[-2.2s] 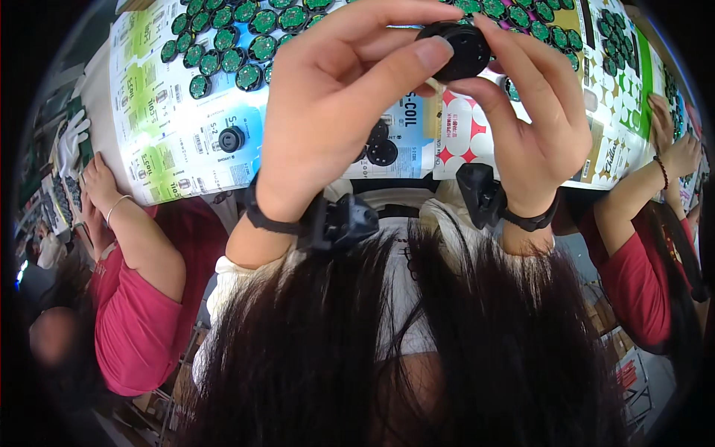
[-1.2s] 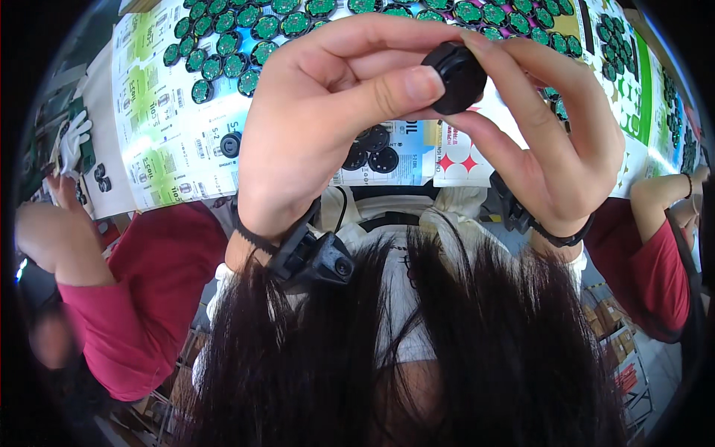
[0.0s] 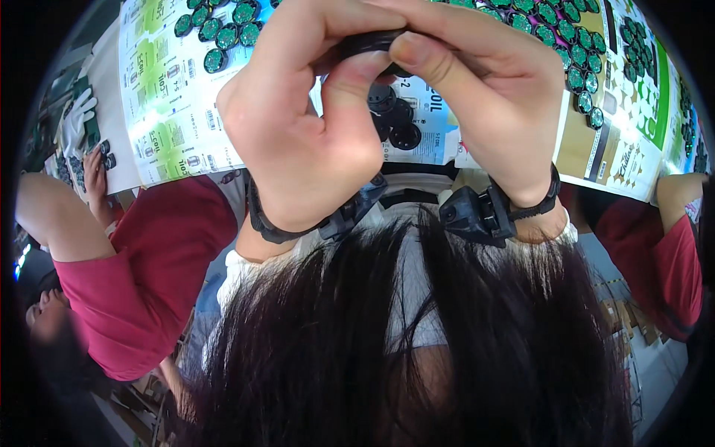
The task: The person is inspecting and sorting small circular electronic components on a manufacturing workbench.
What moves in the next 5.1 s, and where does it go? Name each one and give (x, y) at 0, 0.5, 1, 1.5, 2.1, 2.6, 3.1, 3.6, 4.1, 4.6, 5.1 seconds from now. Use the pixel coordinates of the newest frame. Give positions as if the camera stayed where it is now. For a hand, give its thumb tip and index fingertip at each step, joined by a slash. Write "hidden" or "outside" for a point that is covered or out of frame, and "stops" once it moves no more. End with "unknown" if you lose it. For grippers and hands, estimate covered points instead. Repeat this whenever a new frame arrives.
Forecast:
round black housing with green circuit board: (368, 46) (224, 61) (208, 105) stops
round black housing with green circuit board: hidden (381, 20) (381, 20) (388, 7) (489, 24) (487, 27) (506, 49) (511, 50) (497, 48) (385, 18) (177, 105)
black perforated disc cap: hidden (405, 64) (419, 66) (483, 50) (515, 50) (508, 54) (516, 68) (518, 69) (498, 58) (378, 28) hidden
left hand: (341, 46)/(348, 13) (223, 71)/(226, 43) (272, 68)/(272, 28) (391, 20)/(390, 1) (482, 49)/(499, 2) (470, 41)/outside (467, 49)/(488, 20) (466, 60)/(488, 25) (465, 68)/(483, 35) (356, 22)/outside (180, 113)/(172, 89)
right hand: (384, 56)/(364, 9) (417, 65)/(405, 23) (427, 71)/(416, 52) (487, 69)/(474, 42) (510, 72)/(523, 20) (491, 77)/(516, 23) (488, 102)/(520, 28) (488, 101)/(519, 26) (476, 75)/(499, 19) (404, 37)/outside (389, 101)/(371, 86)

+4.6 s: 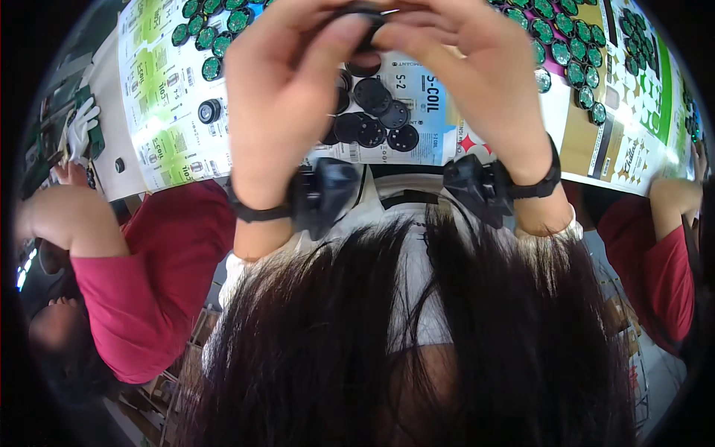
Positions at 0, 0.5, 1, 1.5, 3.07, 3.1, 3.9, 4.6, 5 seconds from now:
round black housing with green circuit board: (357, 25) (175, 116) stops
round black housing with green circuit board: (331, 38) (331, 38) (333, 46) (407, 30) (455, 33) (456, 32) (371, 26) (199, 128) hidden
round black housing with green circuit board: hidden hidden hidden hidden hidden hidden hidden (330, 10) (346, 5)
black perforated disc cap: hidden (362, 100) (411, 76) (453, 35) (476, 61) (477, 59) (383, 35) hidden hidden
black perforated disc cap: hidden hidden hidden hidden hidden hidden hidden (395, 45) (448, 33)
left hand: (339, 28)/outside (179, 123)/(170, 99) (332, 45)/(344, 25) (397, 52)/(410, 17) (424, 47)/(465, 5) (427, 48)/(466, 7) (353, 37)/(365, 5) (211, 124)/(189, 101) (337, 14)/outside
right hand: (389, 39)/outside (384, 104)/(364, 89) (424, 83)/(418, 58) (463, 52)/(471, 4) (465, 102)/(496, 21) (465, 104)/(498, 22) (403, 63)/outside (405, 56)/(395, 40) (456, 38)/(450, 19)

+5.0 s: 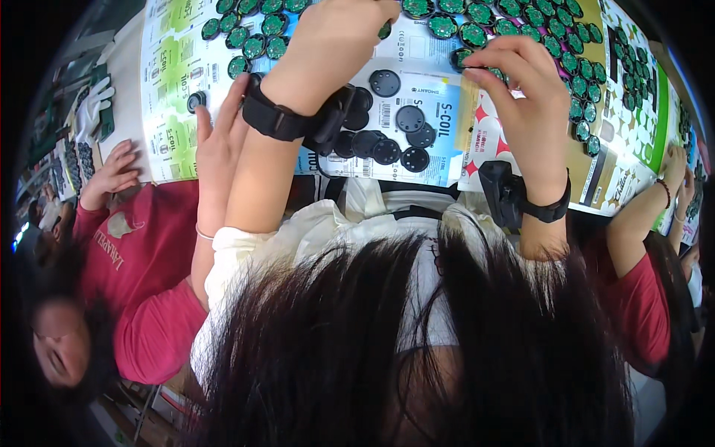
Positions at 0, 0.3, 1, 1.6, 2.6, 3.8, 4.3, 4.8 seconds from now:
round black housing with green circuit board: (382, 28) (399, 23) (492, 42) (530, 78) (527, 76) (400, 67) (277, 77) (277, 77)
black perforated disc cap: (470, 67) (484, 60) (504, 60) (532, 87) (518, 89) (389, 64) hidden hidden
black perforated disc cap: hidden hidden hidden hidden hidden (394, 86) (405, 87) (494, 63)
left hand: (373, 35)/(384, 18) (405, 35)/(413, 9) (469, 46)/(471, 21) (472, 49)/(498, 42) (494, 57)/(509, 45) (379, 59)/(396, 42) (380, 31)/outside (409, 20)/(406, 1)
right hand: (476, 72)/(474, 55) (499, 69)/(498, 36) (508, 77)/(515, 38) (501, 111)/(526, 49) (496, 122)/(522, 53) (419, 80)/(421, 28) (416, 82)/(414, 70) (502, 73)/(506, 41)

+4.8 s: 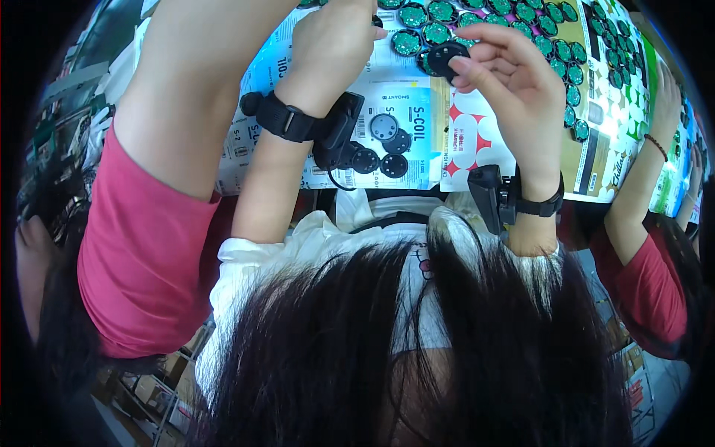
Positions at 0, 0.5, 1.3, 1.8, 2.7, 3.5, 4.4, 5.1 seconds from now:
round black housing with green circuit board: (375, 21) (422, 51) (428, 66) (431, 64) (302, 53) (235, 90) stops
round black housing with green circuit board: hidden hidden hidden hidden hidden (408, 40) (433, 76) (433, 79)
black perforated disc cap: (448, 59) (452, 56) (440, 78) (445, 78) (304, 57) hidden hidden hidden
black perforated disc cap: hidden hidden hidden hidden (379, 126) (438, 83) (464, 72) (442, 91)
left hand: (375, 30)/(368, 12) (418, 72)/(426, 35) (396, 75)/(433, 39) (396, 80)/(436, 38) (295, 54)/(304, 28) (406, 48)/(397, 29) (414, 85)/(441, 57) (403, 86)/(440, 62)
right hand: (463, 68)/(462, 35) (462, 75)/(461, 29) (434, 110)/(430, 35) (442, 117)/(447, 39) (378, 103)/(371, 54) (469, 97)/(454, 81) (458, 95)/(473, 33) (438, 125)/(443, 48)

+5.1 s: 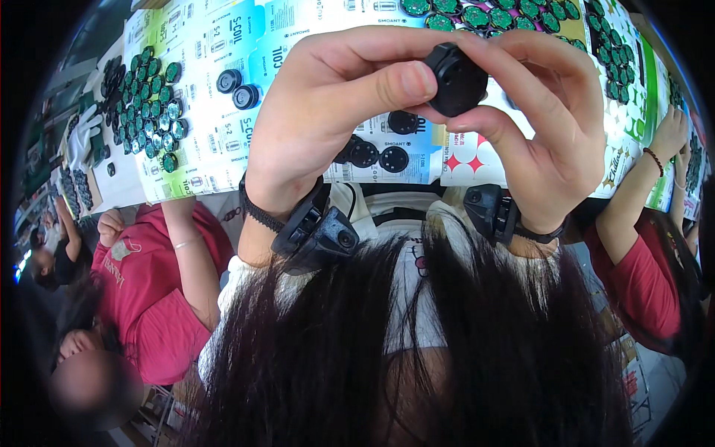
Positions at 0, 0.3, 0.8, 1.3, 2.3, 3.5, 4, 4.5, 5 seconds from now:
round black housing with green circuit board: (446, 72) (445, 69) (399, 56) (277, 74) (282, 89) stops
round black housing with green circuit board: hidden hidden hidden (434, 56) (311, 43) (416, 66) (415, 66) (392, 62) (307, 48)
black perforated disc cap: (460, 85) (458, 83) (401, 64) hidden hidden hidden hidden hidden hidden
black perforated disc cap: (403, 122) (403, 122) (403, 122) (403, 122) (358, 126) (424, 73) (375, 110) (378, 95) hidden
left hand: (424, 77)/(450, 54) (422, 76)/(449, 55) (396, 54)/(407, 39) (292, 71)/(289, 45) (301, 44)/(304, 17) (373, 67)/(393, 22) (376, 84)/(402, 37) (381, 65)/(400, 43) (261, 40)/(266, 19)
right hand: (448, 120)/(460, 39) (456, 115)/(462, 45) (414, 83)/(415, 23) (404, 139)/(406, 107) (371, 128)/(374, 104) (421, 92)/(440, 41) (423, 109)/(441, 41) (411, 75)/(411, 22) (400, 178)/(391, 138)

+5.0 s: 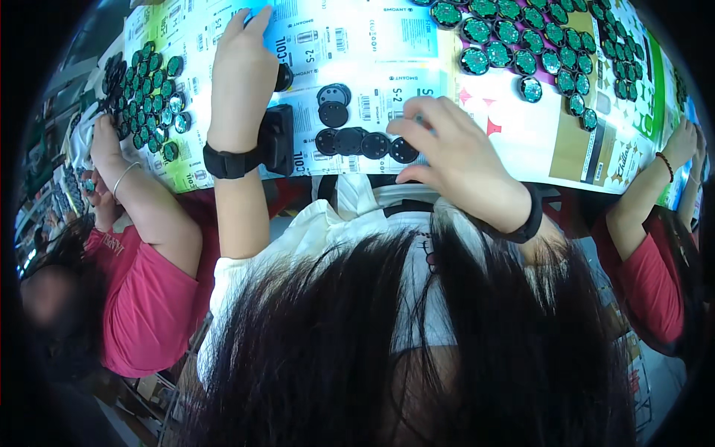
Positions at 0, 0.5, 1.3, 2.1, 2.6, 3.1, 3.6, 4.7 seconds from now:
round black housing with green circuit board: (304, 36) (248, 39) stops
round black housing with green circuit board: hidden hidden (434, 33) (466, 56) (465, 51) (476, 57) (464, 60) (476, 60)
black perforated disc cap: (403, 150) (436, 119) (478, 47) (489, 73) (489, 76) (495, 71) (476, 70) (491, 70)
left hand: (258, 32)/(262, 10) (446, 18)/(453, 6) (449, 45)/(462, 10) (449, 48)/(464, 25) (415, 33)/(459, 16) (436, 68)/(467, 27) (449, 80)/(467, 35) (439, 49)/(474, 33)
right hand: (406, 170)/(396, 128) (442, 139)/(439, 119) (499, 62)/(500, 23) (478, 97)/(495, 41) (472, 102)/(498, 41) (475, 112)/(515, 35) (469, 107)/(491, 40) (483, 99)/(505, 45)

